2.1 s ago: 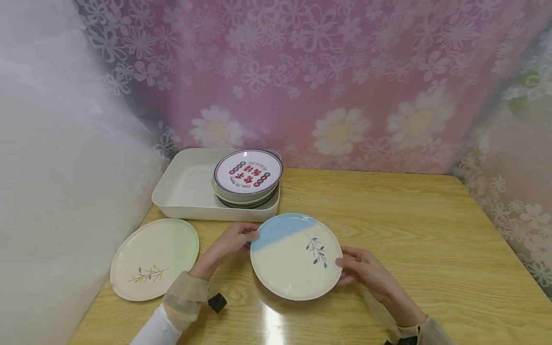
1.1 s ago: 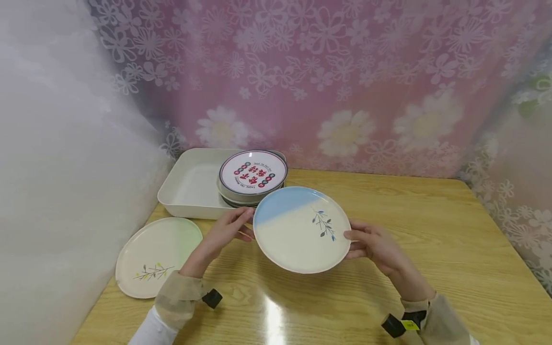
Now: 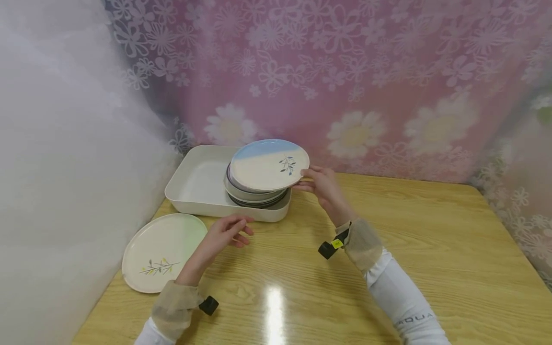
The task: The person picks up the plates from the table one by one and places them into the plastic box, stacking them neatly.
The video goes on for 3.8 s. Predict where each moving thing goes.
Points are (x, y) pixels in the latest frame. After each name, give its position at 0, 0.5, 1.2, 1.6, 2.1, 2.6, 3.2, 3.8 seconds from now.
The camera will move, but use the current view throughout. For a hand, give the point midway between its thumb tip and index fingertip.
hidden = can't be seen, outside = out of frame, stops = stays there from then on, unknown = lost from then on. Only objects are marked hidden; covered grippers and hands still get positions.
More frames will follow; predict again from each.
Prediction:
left hand: (256, 221) (255, 223) (257, 226) (256, 227) (256, 227) (254, 226) (253, 226) (243, 212)
right hand: (308, 168) (301, 170) (300, 169) (299, 171) (294, 172) (295, 172) (296, 170) (311, 172)

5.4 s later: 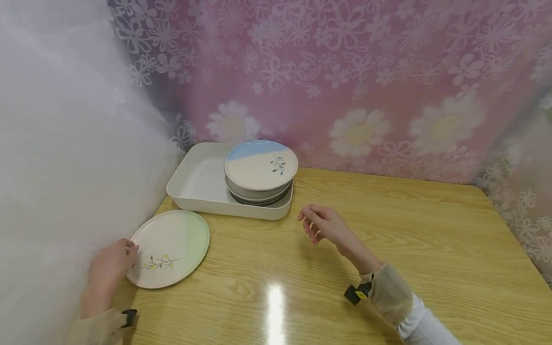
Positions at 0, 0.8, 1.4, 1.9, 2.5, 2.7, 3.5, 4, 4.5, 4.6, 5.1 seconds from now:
green and cream plate: (167, 249) (167, 249) (167, 249) (167, 249) (168, 248) (169, 246) (210, 233) (258, 243) (282, 254) (284, 254) (287, 252)
left hand: (139, 246) (132, 259) unknown
right hand: (306, 215) (305, 221) (306, 221) (306, 222) (304, 223) (304, 224) (296, 224) (306, 229) (328, 245) (330, 244) (334, 242)

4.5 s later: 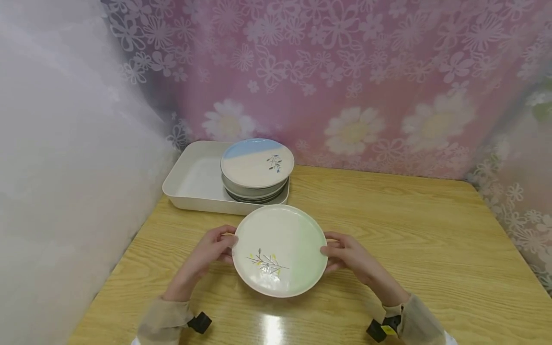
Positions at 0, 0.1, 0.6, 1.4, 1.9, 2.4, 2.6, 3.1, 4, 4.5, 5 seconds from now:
green and cream plate: (279, 250) (282, 251) (285, 249) (290, 214) (275, 157) (264, 150) (261, 153) (258, 158) stops
left hand: (245, 236) (247, 237) (250, 234) (246, 214) (248, 225) (249, 237) (249, 239) (250, 240) (247, 233) (226, 182) (231, 161)
right hand: (324, 241) (327, 240) (330, 238) (336, 207) (318, 161) (303, 154) (299, 156) (296, 159) stops

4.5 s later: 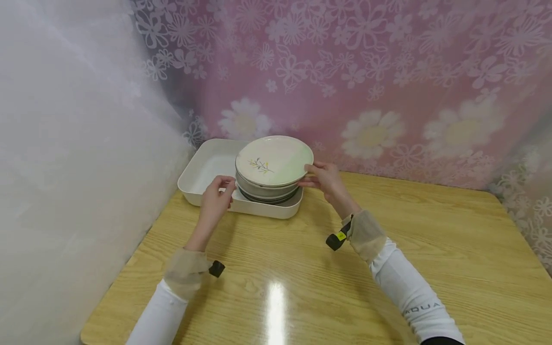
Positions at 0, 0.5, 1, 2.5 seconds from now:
left hand: (241, 181) (246, 161) (245, 161) (242, 158)

